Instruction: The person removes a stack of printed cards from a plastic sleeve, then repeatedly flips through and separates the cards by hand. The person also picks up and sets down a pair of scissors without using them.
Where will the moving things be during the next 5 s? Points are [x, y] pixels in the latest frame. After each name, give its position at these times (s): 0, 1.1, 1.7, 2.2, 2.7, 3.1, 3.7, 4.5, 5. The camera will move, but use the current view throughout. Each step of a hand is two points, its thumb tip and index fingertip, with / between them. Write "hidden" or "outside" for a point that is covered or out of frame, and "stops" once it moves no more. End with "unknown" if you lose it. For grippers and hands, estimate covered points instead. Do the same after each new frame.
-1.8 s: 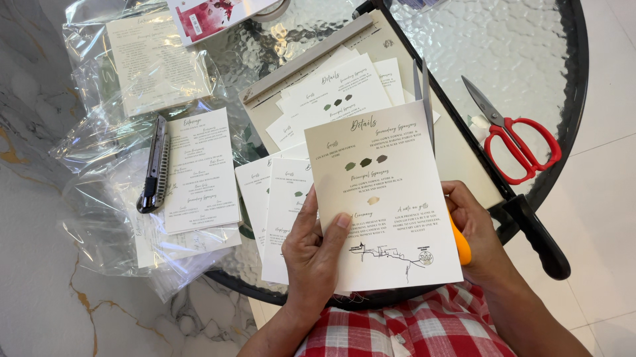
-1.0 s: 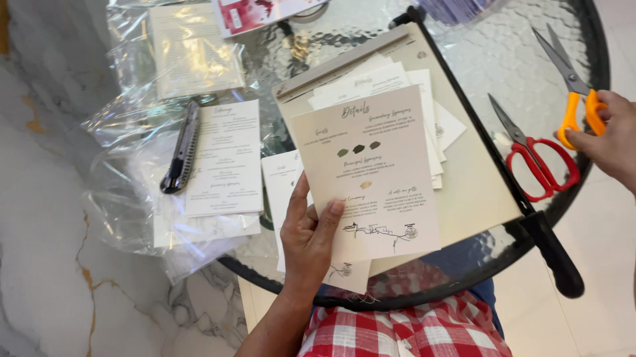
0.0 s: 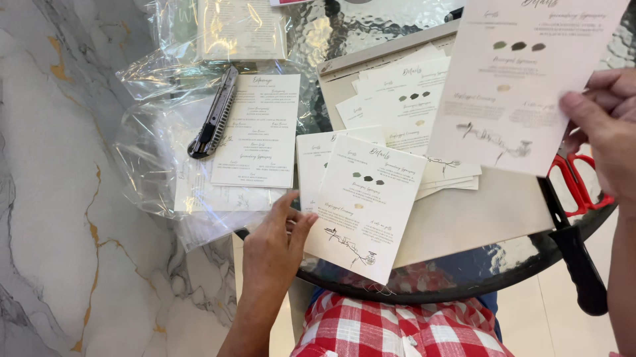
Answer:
single printed Details card: [520, 74] [413, 125] [433, 114] stops
stack of printed Details cards: [358, 203] [289, 171] [355, 126] [351, 127] [363, 140] [363, 140] [363, 137] [361, 133] [350, 128]
single printed Details card: [365, 208] [294, 179] [368, 131] [364, 132] [375, 147] [375, 148] [374, 142] [372, 137] [362, 132]
left hand: [313, 217]/[297, 195] [282, 201]/[276, 157] [343, 150]/[333, 120] [336, 156]/[320, 124] [352, 169]/[331, 135] [350, 167]/[326, 131] [346, 163]/[323, 129] [347, 160]/[317, 129] [338, 152]/[309, 123]
right hand: [569, 95]/[584, 88] [448, 120]/[450, 92] [411, 145]/[433, 96] [408, 130]/[427, 87] [415, 113]/[435, 60] [415, 113]/[443, 64] [435, 117]/[465, 59] [422, 129]/[436, 88] [381, 215]/[384, 168]

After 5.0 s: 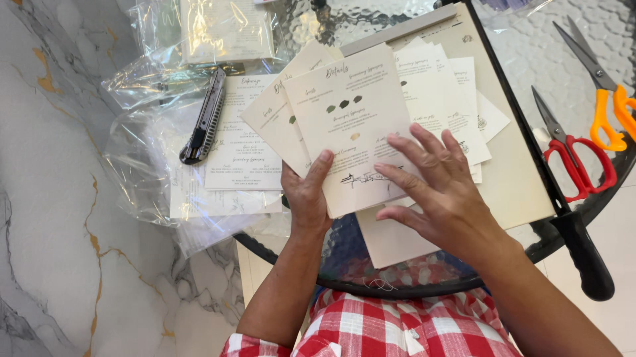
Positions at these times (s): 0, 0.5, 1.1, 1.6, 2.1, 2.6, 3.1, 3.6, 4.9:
stack of printed Details cards: [341, 127] [345, 135] [348, 138] [348, 137] [344, 135] [334, 129] [336, 129] [338, 127] [371, 144]
single printed Details card: [353, 131] [359, 141] [361, 141] [361, 130] [395, 112] [428, 95] stops
left hand: [329, 153]/[299, 125] [309, 155]/[303, 127] [311, 156]/[308, 130] [312, 150]/[312, 135] [299, 156]/[287, 126] [298, 156]/[281, 131] [298, 150]/[285, 138] [300, 149]/[286, 138] [352, 172]/[332, 144]
right hand: [377, 214]/[376, 167] [364, 220]/[362, 178] [369, 216]/[362, 178] [392, 197]/[384, 186] unknown

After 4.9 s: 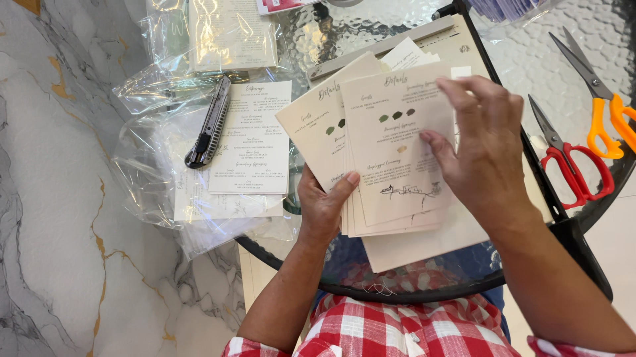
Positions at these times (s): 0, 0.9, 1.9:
stack of printed Details cards: [373, 149] [379, 163] [373, 160]
left hand: [355, 176]/[335, 149] [366, 186]/[351, 156] [352, 178]/[341, 151]
right hand: [424, 130]/[447, 78] [403, 149]/[368, 92] [395, 127]/[378, 89]

